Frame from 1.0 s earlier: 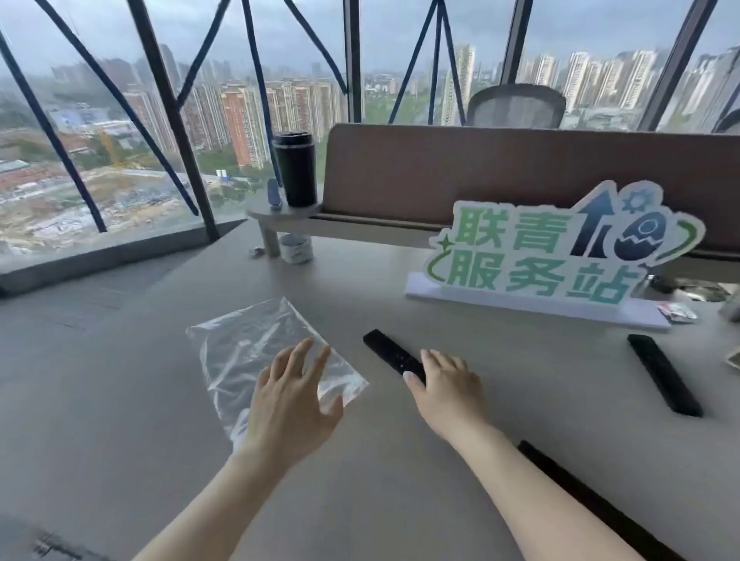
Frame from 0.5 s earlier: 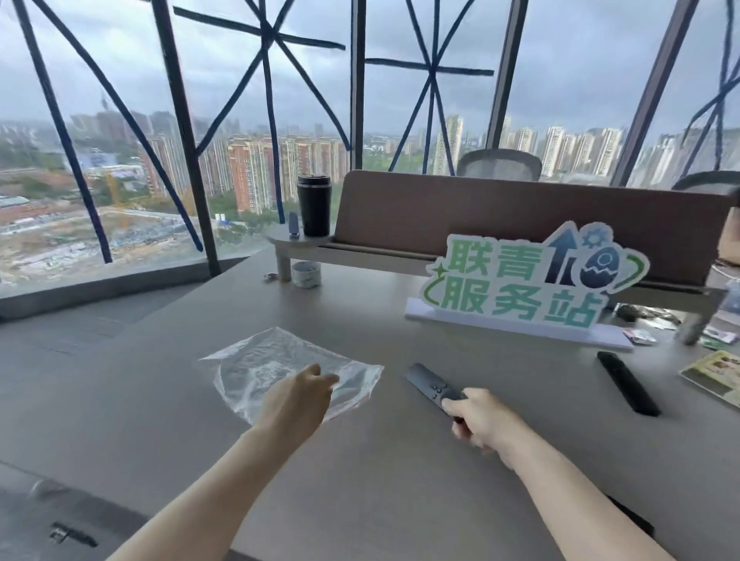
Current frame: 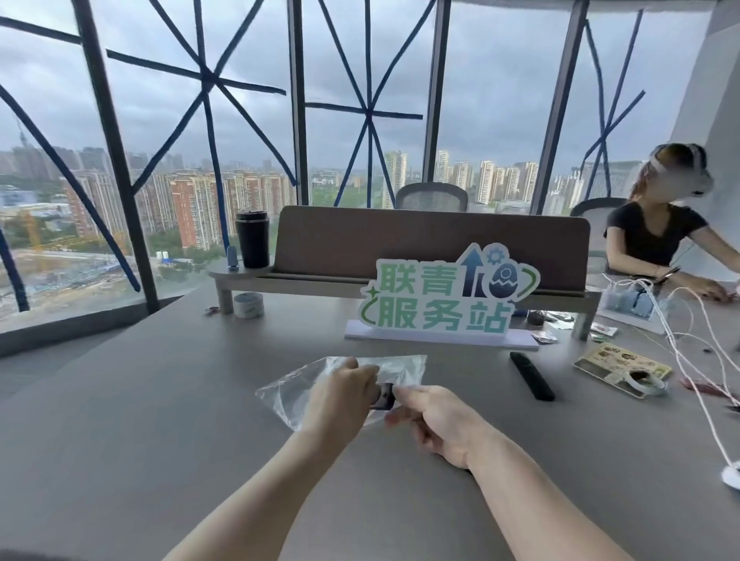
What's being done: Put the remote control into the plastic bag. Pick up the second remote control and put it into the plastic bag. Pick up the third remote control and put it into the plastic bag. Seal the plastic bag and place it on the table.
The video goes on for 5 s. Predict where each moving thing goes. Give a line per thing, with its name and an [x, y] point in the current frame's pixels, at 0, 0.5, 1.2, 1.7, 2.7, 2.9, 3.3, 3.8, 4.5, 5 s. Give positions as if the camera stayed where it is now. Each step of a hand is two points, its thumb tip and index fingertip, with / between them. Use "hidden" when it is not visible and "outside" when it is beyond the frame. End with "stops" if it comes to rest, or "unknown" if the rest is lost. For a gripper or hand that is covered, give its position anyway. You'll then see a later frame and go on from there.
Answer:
clear plastic zip bag: [338, 390] [349, 411] [355, 412] [361, 394] [362, 405] [361, 414] [355, 421] [378, 407] [437, 427] [469, 415]
short black remote control: [377, 396] [386, 432] [386, 432] [386, 432] [386, 432] [386, 432] [386, 432] [368, 435] [447, 488] [463, 473]
long black remote control: [496, 475] [481, 472] [422, 417] [351, 373] hidden hidden hidden hidden [403, 482] [428, 460]
slim black remote control: [532, 376] [532, 376] [532, 376] [536, 379] [519, 391] [452, 437] [384, 421] [394, 417] [484, 476] [486, 456]
left hand: [369, 376]/[369, 383] [378, 397]/[378, 407] [407, 380]/[407, 397] [406, 348]/[411, 358] [404, 374]/[401, 392] [407, 379]/[405, 396] [391, 396]/[389, 409] [325, 387]/[340, 387] [356, 326]/[357, 323] [423, 305]/[425, 306]
right hand: [396, 392]/[387, 406] [499, 479]/[518, 490] [454, 424]/[453, 447] [542, 405]/[541, 408] [553, 410]/[562, 428] [490, 438]/[499, 454] [424, 422]/[430, 400] [456, 378]/[435, 373] [495, 299]/[484, 306] [438, 302]/[443, 284]

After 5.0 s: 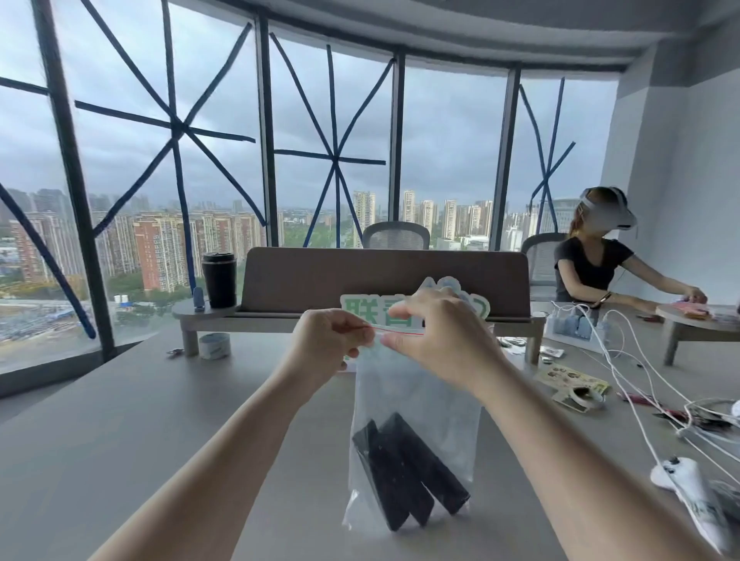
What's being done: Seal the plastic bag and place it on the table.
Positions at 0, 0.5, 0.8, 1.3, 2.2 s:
clear plastic zip bag: [413, 430] [405, 415] [398, 419] [398, 417] [350, 402]
short black remote control: [405, 480] [387, 469] [384, 476] [381, 473] [337, 457]
long black remote control: [379, 477] [361, 462] [357, 472] [356, 468] [310, 449]
slim black remote control: [425, 464] [412, 463] [406, 466] [406, 468] [361, 454]
left hand: [371, 334]/[372, 334] [379, 320]/[381, 324] [373, 319]/[375, 326] [371, 320]/[371, 326] [297, 307]/[303, 310]
right hand: [381, 330]/[386, 314] [386, 317]/[391, 321] [382, 315]/[382, 319] [381, 318]/[383, 325] [431, 331]/[431, 345]

